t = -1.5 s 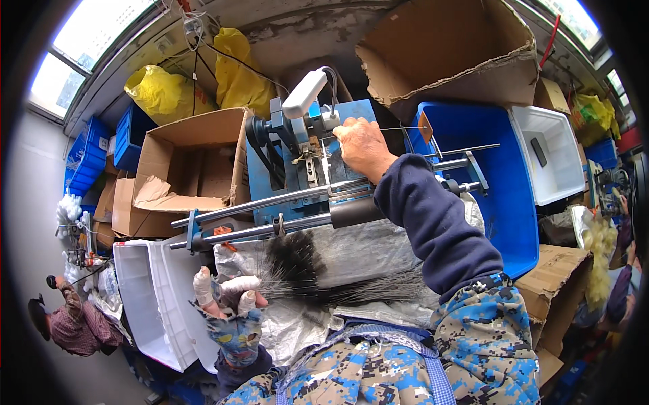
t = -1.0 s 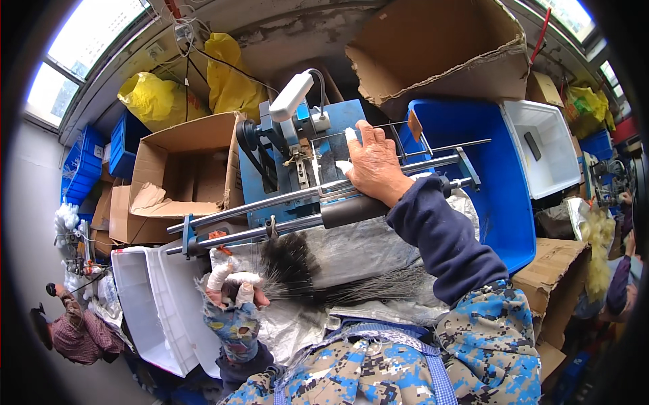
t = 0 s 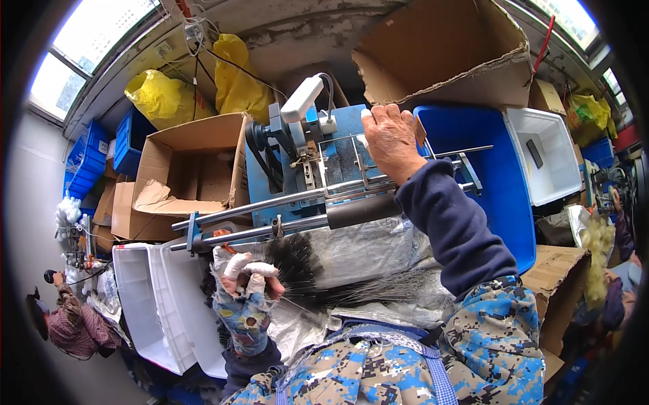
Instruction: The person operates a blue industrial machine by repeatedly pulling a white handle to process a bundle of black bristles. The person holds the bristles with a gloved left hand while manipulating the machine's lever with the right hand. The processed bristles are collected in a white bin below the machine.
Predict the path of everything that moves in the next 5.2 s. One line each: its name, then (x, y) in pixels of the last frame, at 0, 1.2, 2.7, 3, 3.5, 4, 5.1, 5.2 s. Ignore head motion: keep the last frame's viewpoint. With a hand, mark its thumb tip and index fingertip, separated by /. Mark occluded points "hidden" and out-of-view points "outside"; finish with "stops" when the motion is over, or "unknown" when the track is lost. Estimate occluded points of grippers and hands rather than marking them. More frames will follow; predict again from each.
sliding machine carriage with black grip: (362, 211) (362, 211) (333, 217) (327, 217) (362, 209) stops
left hand: (256, 273)/(242, 250) (289, 286)/(285, 263) (285, 295)/(281, 278) (289, 288)/(283, 271) (267, 266)/(261, 252) (312, 284)/(315, 273) (273, 271)/(273, 264) (276, 272)/(276, 265)
right hand: (373, 136)/(371, 127) (344, 145)/(342, 142) (323, 172)/(336, 141) (324, 175)/(334, 149) (387, 144)/(384, 143) (368, 223)/(344, 227) (337, 149)/(335, 147) (341, 146)/(339, 144)

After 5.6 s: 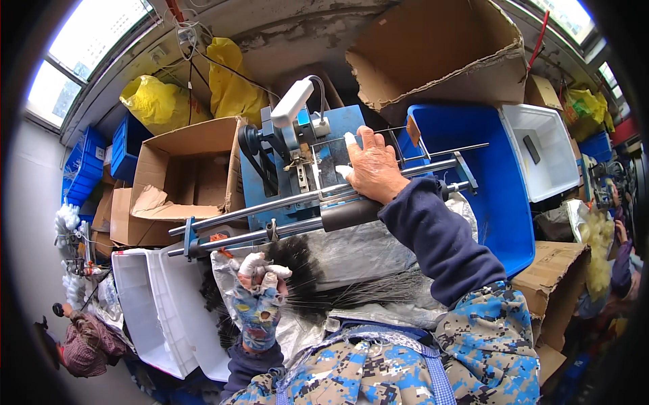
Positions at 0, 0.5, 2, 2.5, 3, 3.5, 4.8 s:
sliding machine carriage with black grip: (353, 213) (314, 223) (353, 214) (353, 214) (355, 214) (334, 218) (356, 213)
left hand: (270, 274)/(257, 253) (263, 278)/(249, 261) (261, 267)/(243, 246) (267, 290)/(257, 270) (271, 293)/(261, 280) (278, 289)/(277, 287) (302, 297)/(298, 286)
right hand: (344, 172)/(353, 139) (304, 181)/(317, 147) (339, 152)/(337, 150) (334, 151)/(333, 148) (346, 162)/(348, 138) (322, 176)/(334, 144) (335, 243)/(318, 244)

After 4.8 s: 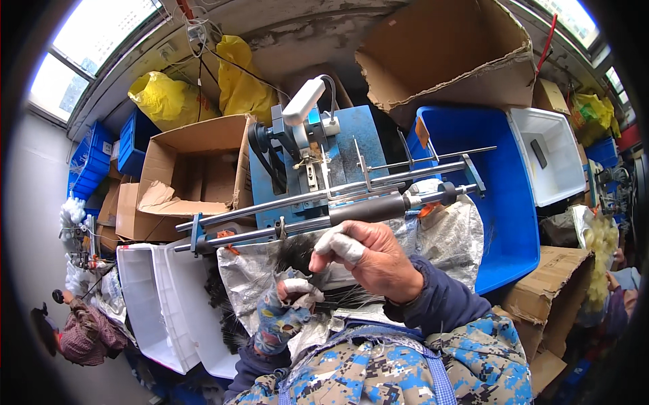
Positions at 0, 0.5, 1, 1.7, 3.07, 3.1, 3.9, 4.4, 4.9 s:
left hand: (307, 296)/(303, 285) (296, 289)/(292, 281) (296, 286)/(294, 280) (304, 288)/(300, 279) (298, 283)/(296, 273) (297, 281)/(296, 272) (274, 277)/(260, 255) (275, 279)/(267, 262) (284, 284)/(264, 265)
right hand: (342, 242)/(324, 244) (341, 149)/(340, 145) (338, 151)/(337, 148) (335, 150)/(333, 148) (382, 136)/(384, 127) (386, 140)/(386, 135) (348, 147)/(343, 144) (343, 149)/(341, 145) (353, 170)/(360, 140)

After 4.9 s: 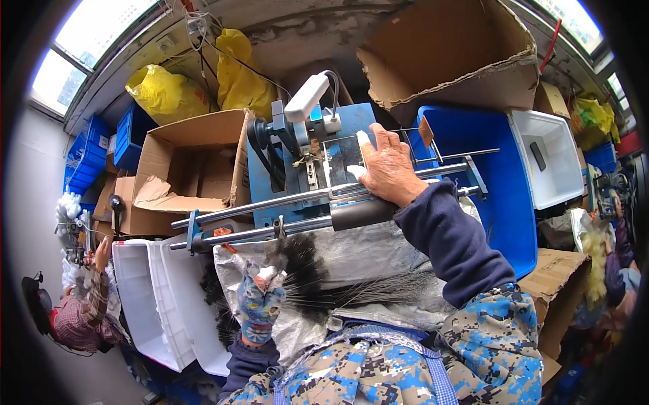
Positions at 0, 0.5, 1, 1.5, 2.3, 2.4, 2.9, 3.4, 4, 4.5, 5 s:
sliding machine carriage with black grip: (363, 214) (314, 223) (366, 214) (366, 214) (366, 214) (366, 214) (364, 214) (327, 222) (366, 214) stops
left hand: (283, 282)/(263, 262) (291, 287)/(285, 272) (278, 271)/(277, 262) (323, 292)/(317, 275) (288, 283)/(290, 269) (290, 284)/(291, 269) (291, 286)/(289, 272) (298, 291)/(297, 274) (292, 279)/(294, 265) (334, 295)/(332, 275) (274, 278)/(265, 261)
right hand: (355, 168)/(363, 138) (312, 180)/(323, 147) (387, 140)/(386, 134) (336, 252)/(320, 250) (348, 147)/(344, 143) (348, 147)/(344, 143) (353, 162)/(361, 135) (315, 176)/(329, 143) (384, 141)/(380, 136) (344, 261)/(330, 258) (350, 146)/(348, 143)

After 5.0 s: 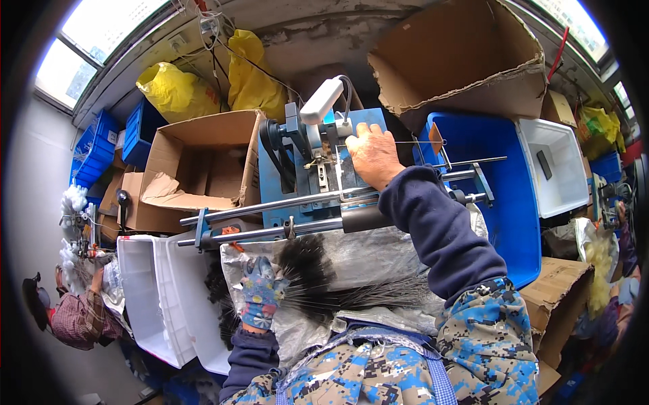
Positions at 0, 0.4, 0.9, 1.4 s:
left hand: (279, 279)/(271, 262) (298, 291)/(289, 274) (303, 288)/(295, 271) (303, 290)/(299, 278)

